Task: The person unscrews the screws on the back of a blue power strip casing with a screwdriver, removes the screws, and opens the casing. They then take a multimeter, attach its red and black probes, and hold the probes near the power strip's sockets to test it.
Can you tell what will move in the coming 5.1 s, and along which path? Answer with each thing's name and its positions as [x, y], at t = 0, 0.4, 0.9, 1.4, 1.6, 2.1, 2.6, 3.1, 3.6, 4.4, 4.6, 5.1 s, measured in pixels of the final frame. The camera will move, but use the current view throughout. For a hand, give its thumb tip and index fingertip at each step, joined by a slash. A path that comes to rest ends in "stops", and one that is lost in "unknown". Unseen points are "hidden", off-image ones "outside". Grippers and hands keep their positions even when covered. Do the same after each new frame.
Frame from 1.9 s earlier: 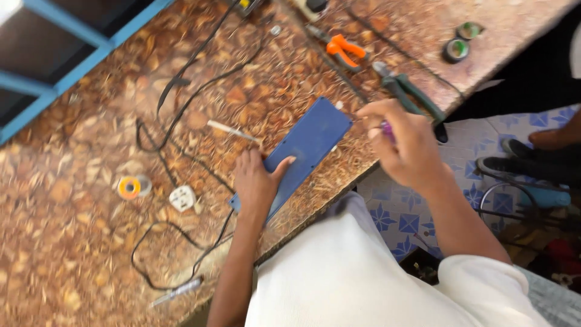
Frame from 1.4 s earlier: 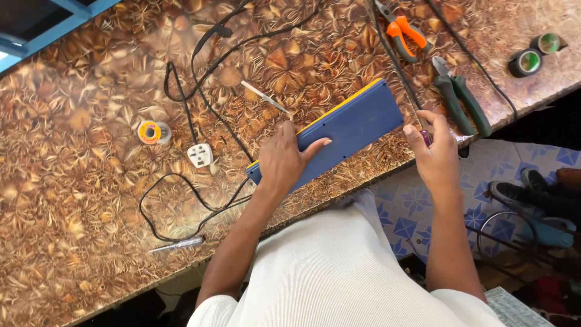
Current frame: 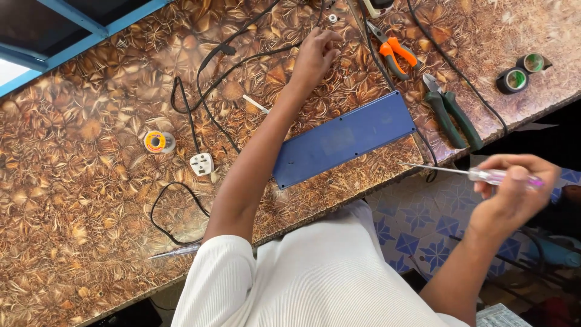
long screwdriver with purple handle: [474, 174] [477, 162] [429, 140] [389, 146] [389, 145] [380, 148] [365, 135] [289, 133] [337, 156] [401, 140] [397, 139] [375, 145]
small screw: hidden hidden hidden [299, 122] [299, 123] [292, 132] [274, 144] [247, 151] [277, 167] [340, 142] [340, 139] [337, 135]
left hand: [337, 53]/[339, 42] [336, 50]/[333, 51] [314, 97]/[319, 92] [287, 120]/[300, 118] [289, 122]/[300, 119] [285, 131]/[294, 126] [290, 179]/[256, 135] [294, 192]/[259, 147] [295, 196]/[260, 144] [292, 188]/[266, 146] stops
right hand: [516, 169]/[510, 166] [534, 172]/[523, 165] [470, 162]/[478, 152] [427, 159]/[436, 147] [427, 159]/[437, 147] [413, 163]/[428, 149] [403, 133]/[407, 113] [301, 132]/[308, 107] [357, 158]/[368, 133] [422, 132]/[443, 120] [418, 134]/[437, 122] [386, 162]/[374, 142]

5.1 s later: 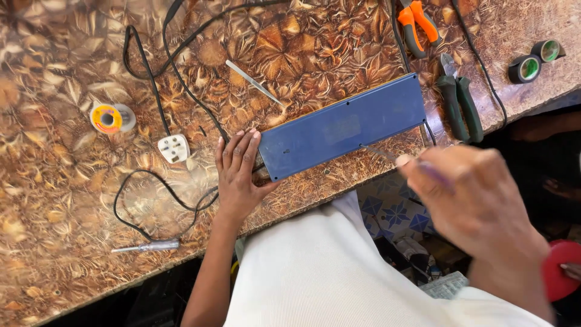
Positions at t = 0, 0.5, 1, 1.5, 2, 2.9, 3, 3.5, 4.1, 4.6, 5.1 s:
long screwdriver with purple handle: [409, 164] [419, 159] [408, 171] [396, 184] [384, 197] [394, 207] [402, 198] [405, 190] [444, 222] [464, 241] [428, 266]
small screw: [360, 145] [373, 131] hidden hidden hidden hidden hidden hidden hidden hidden hidden
left hand: [287, 181]/[257, 135] [282, 183]/[257, 134] [283, 179]/[259, 134] [280, 180]/[251, 137] [282, 181]/[253, 137] [285, 182]/[256, 140] [285, 183]/[256, 140] [285, 184]/[256, 141] [287, 190]/[254, 145] [349, 36]/[360, 28] [346, 3]/outside
right hand: [417, 184]/[412, 165] [450, 197]/[418, 161] [431, 179]/[412, 156] [404, 195]/[391, 169] [388, 202]/[401, 178] [416, 219]/[401, 196] [410, 202]/[411, 184] [410, 190]/[420, 185] [476, 230]/[495, 227] [497, 256]/[500, 258] [452, 279]/[460, 276]

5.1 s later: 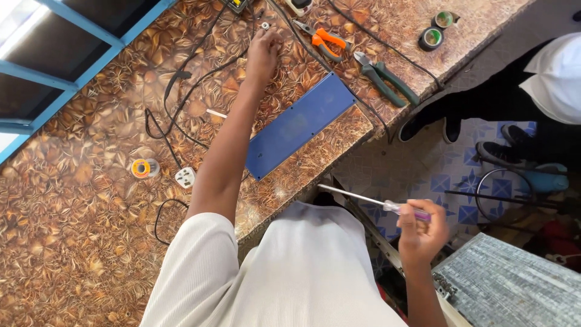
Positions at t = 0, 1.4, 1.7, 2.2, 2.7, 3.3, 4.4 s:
long screwdriver with purple handle: [383, 203] [312, 216] [310, 216] [313, 200] [255, 186] [241, 186] hidden
small screw: hidden [253, 208] [258, 217] [243, 199] [221, 202] [219, 201] hidden
left hand: [275, 46]/[280, 40] [246, 210]/[251, 204] [250, 218]/[254, 212] [262, 208]/[233, 182] [268, 182]/[240, 155] [268, 182]/[241, 155] [253, 176]/[238, 156]
right hand: [404, 207]/[412, 204] [336, 220]/[341, 213] [330, 216]/[338, 207] [331, 203]/[344, 195] [265, 180]/[264, 174] [248, 183]/[238, 175] [241, 208]/[229, 193]

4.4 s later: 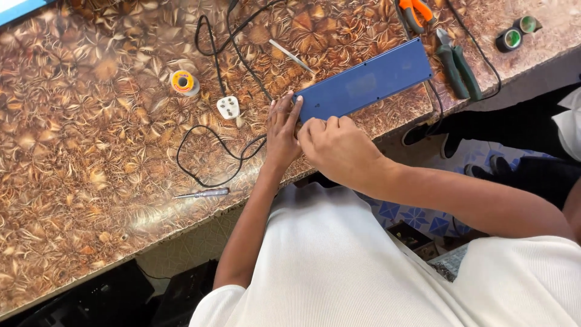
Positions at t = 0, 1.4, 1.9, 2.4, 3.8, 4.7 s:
left hand: [306, 124]/[300, 98] [308, 129]/[300, 98] [307, 127]/[301, 97] [310, 134]/[298, 98] [309, 124]/[298, 99] [336, 123]/[331, 83]
right hand: [317, 146]/[309, 126] [323, 145]/[313, 125] [324, 148]/[301, 123] [327, 137]/[321, 120] [323, 136]/[313, 120] [440, 184]/[460, 177]

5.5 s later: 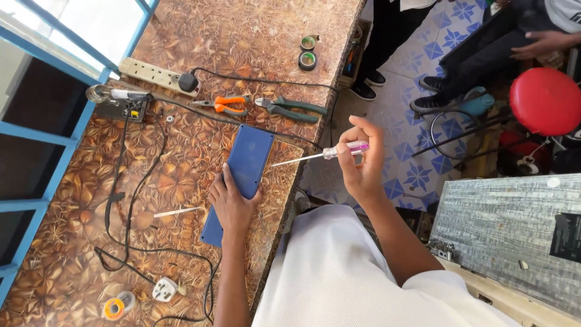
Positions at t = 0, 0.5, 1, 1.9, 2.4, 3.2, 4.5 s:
blue power strip: [239, 182] [240, 178] [243, 176] [243, 176] [243, 176] [238, 177] [169, 286]
long screwdriver with purple handle: [325, 154] [346, 144] [364, 109] [307, 102] [303, 105] [315, 119] [234, 173]
small screw: hidden hidden hidden [239, 134] [242, 141] [238, 139] [164, 199]
left hand: [260, 190]/[222, 166] [260, 180]/[226, 163] [201, 130]/[199, 122] [233, 141]/[236, 133] [238, 145]/[239, 138] [263, 193]/[217, 171] [193, 303]/[137, 292]
right hand: [341, 144]/[354, 120] [361, 134]/[375, 114] [384, 91]/[395, 78] [329, 85]/[339, 78] [324, 92]/[333, 85] [335, 111]/[350, 96] [254, 167]/[255, 166]

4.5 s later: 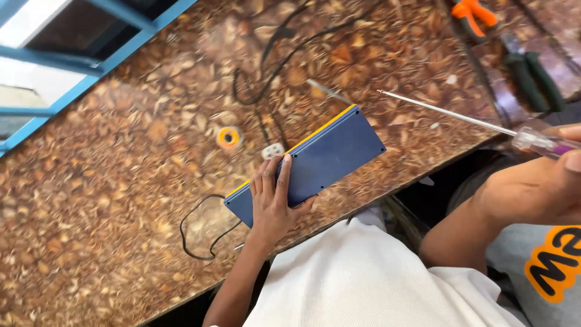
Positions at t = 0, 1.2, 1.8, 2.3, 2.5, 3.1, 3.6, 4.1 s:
blue power strip: [307, 168] [229, 234] [330, 182] [347, 172] stops
long screwdriver with purple handle: [508, 133] [401, 179] [465, 176] [468, 134] [463, 130] [442, 128] [422, 139] [419, 145]
small screw: [379, 91] [310, 140] [386, 150] [398, 117] [399, 117] [395, 121] hidden hidden
left hand: [314, 195]/[287, 156] [239, 260]/[212, 221] [339, 207]/[321, 168] [356, 198]/[338, 158] stops
right hand: [577, 156]/[552, 148] [444, 234]/[437, 218] [495, 185]/[517, 173] [487, 138]/[516, 126] [482, 134]/[511, 120] [449, 127]/[461, 114] [434, 154]/[440, 140] [441, 144]/[426, 123]

